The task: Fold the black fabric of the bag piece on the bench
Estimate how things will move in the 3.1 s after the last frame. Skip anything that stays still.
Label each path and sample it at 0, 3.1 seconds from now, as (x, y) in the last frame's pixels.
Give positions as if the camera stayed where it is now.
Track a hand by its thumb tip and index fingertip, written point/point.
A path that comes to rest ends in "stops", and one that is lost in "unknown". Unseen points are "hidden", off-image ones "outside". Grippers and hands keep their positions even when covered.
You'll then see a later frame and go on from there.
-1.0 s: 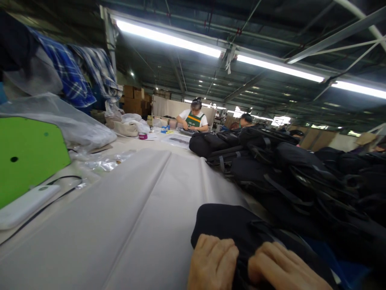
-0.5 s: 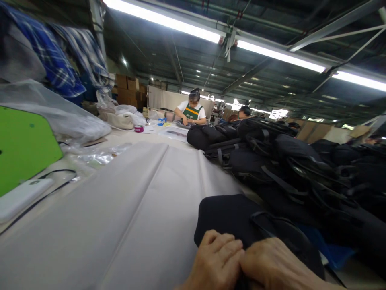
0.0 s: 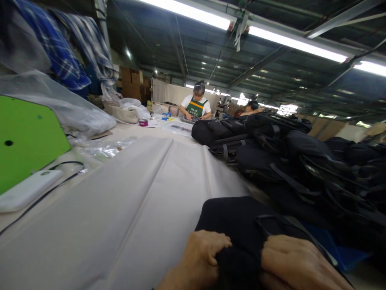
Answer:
black fabric bag piece: (249, 240) (239, 226)
left hand: (227, 255)/(234, 253) (243, 286)/(223, 229)

